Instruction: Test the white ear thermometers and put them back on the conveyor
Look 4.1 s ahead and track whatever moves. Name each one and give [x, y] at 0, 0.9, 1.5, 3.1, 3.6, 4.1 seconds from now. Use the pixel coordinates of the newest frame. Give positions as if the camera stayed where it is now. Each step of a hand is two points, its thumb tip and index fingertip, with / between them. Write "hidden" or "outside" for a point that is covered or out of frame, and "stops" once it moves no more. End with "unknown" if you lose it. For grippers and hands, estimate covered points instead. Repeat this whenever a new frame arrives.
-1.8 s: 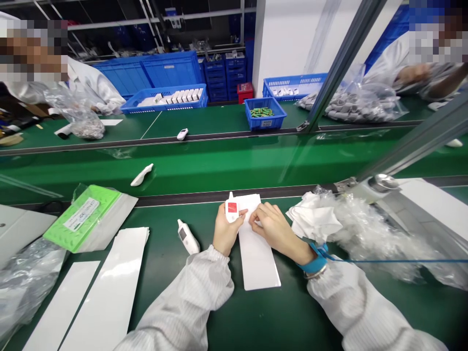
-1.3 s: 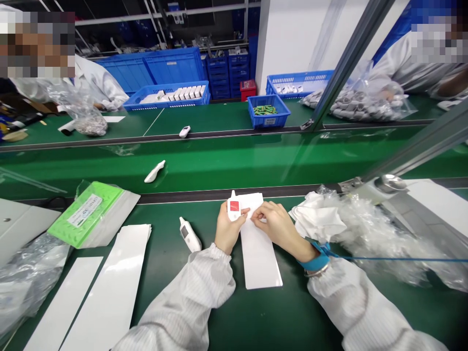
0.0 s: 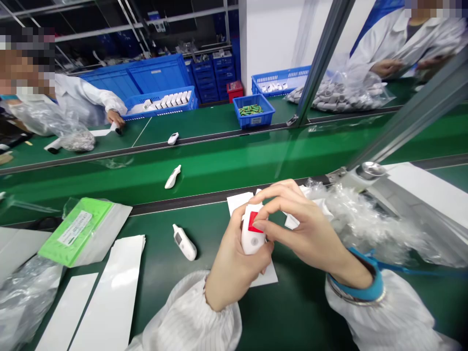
white ear thermometer: [253, 228] [253, 230] [260, 233] [275, 186] [253, 182] [231, 198]
left hand: [275, 240]/[260, 208] [276, 243]/[263, 212] [267, 229]/[267, 212] [299, 196]/[274, 169] [277, 189]/[260, 177] [251, 204]/[238, 190]
right hand: [258, 220]/[261, 227] [258, 218]/[259, 226] [250, 217]/[251, 199] [290, 173]/[291, 170] [295, 245]/[290, 257] [366, 212]/[369, 210]

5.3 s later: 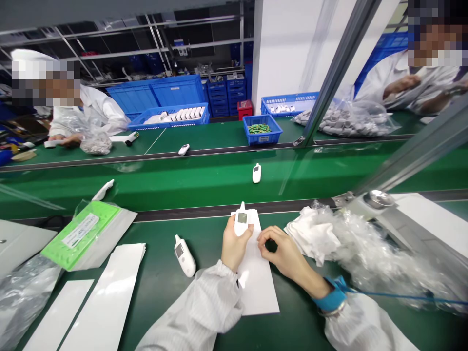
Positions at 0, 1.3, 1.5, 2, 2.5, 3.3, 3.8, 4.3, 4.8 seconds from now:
white ear thermometer: [241, 220] [257, 239] [258, 239] [258, 240] [257, 241] [269, 253] [220, 156] [236, 165] [236, 165]
white ear thermometer: [104, 190] [104, 190] [104, 190] [104, 190] [104, 190] [104, 190] [104, 190] [190, 176] [263, 186]
left hand: [255, 223]/[247, 216] [281, 252]/[257, 208] [281, 252]/[257, 208] [278, 250]/[257, 210] [280, 251]/[258, 211] [273, 243]/[278, 224] [225, 161]/[221, 161] [197, 174]/[192, 172] [239, 195]/[238, 186]
right hand: [262, 243]/[261, 246] [265, 229]/[268, 237] [265, 230]/[267, 237] [265, 230]/[268, 237] [264, 231]/[268, 237] [277, 217]/[272, 215] unknown

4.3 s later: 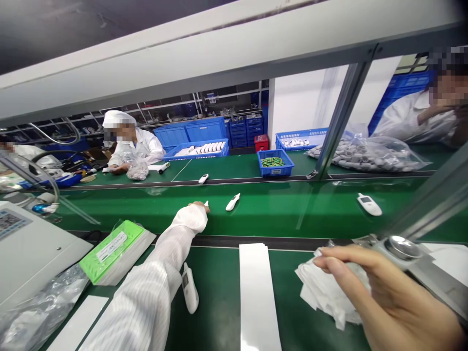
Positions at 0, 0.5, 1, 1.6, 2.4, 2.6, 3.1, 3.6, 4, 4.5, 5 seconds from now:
white ear thermometer: [206, 205] [259, 227] [282, 258] [281, 261] [279, 265] [278, 261] [273, 260] [278, 267] [263, 251] [274, 261] [280, 269]
small clear screen film: hidden hidden hidden hidden hidden hidden [276, 257] [281, 264] [289, 263] [320, 247] [306, 250]
left hand: [213, 202]/[209, 200] [248, 227]/[248, 217] [297, 264]/[280, 239] [295, 270]/[272, 230] [296, 274]/[271, 231] [299, 271]/[269, 228] [300, 272]/[268, 224] [306, 288]/[271, 228] [292, 271]/[260, 214] [303, 287]/[274, 222] [310, 302]/[284, 231]
right hand: [329, 263]/[324, 259] [288, 246]/[286, 236] [281, 251]/[277, 234] [292, 252]/[291, 256] [293, 249]/[291, 258] [288, 260]/[288, 270] [296, 266]/[300, 268] [291, 263]/[286, 271] [298, 273]/[300, 287] [326, 253]/[333, 261] [314, 256]/[316, 266]

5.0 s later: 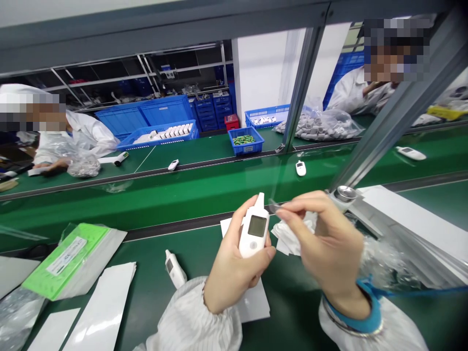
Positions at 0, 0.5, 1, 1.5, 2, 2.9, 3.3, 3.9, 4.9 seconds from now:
white ear thermometer: [254, 228] [254, 229] [244, 221] [243, 218] [239, 219] [244, 228] [236, 227] [235, 231] [226, 228]
white wiping cloth: [291, 234] [291, 234] [291, 234] [291, 234] [335, 220] [333, 187] [261, 225] [251, 220] [266, 215]
small clear screen film: [273, 206] [261, 218] [341, 197] hidden hidden hidden hidden hidden hidden
left hand: [280, 246]/[256, 196] [278, 245]/[254, 199] [270, 240]/[246, 195] [266, 232]/[246, 193] [261, 232]/[242, 193] [270, 242]/[249, 200] [260, 241]/[242, 204] [262, 244]/[240, 199] [250, 242]/[229, 198]
right hand: [281, 209]/[282, 216] [268, 214]/[268, 221] [350, 208]/[350, 209] [318, 226]/[317, 222] [356, 197]/[363, 206] [341, 190]/[333, 188] [277, 234]/[256, 225] [263, 230]/[244, 225] [275, 215]/[263, 215]

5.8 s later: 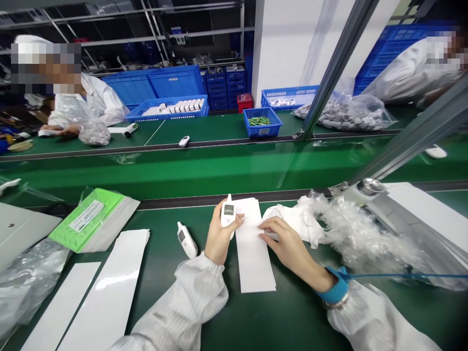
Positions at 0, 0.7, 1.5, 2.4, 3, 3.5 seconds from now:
white ear thermometer: [228, 213] [230, 200] [231, 200] [248, 204] [253, 211] [254, 212]
left hand: [245, 217]/[229, 199] [244, 204]/[230, 192] [244, 203]/[230, 191] [268, 216]/[251, 185] [275, 223]/[259, 189] [278, 223]/[262, 189]
right hand: [262, 234]/[258, 230] [249, 214]/[246, 215] [249, 211]/[247, 215] [253, 208]/[255, 213] [260, 204]/[262, 210] [262, 204]/[263, 210]

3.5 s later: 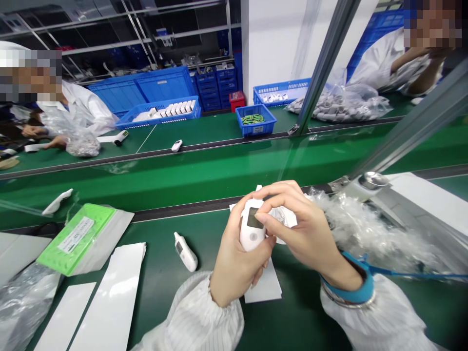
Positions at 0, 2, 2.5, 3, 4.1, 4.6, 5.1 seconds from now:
white ear thermometer: [253, 221] [276, 148] stops
white ear thermometer: [58, 202] [58, 202] [114, 168] [155, 143] [265, 203] [249, 185] [236, 192]
left hand: [279, 232]/[260, 195] [197, 156]/[190, 153] unknown

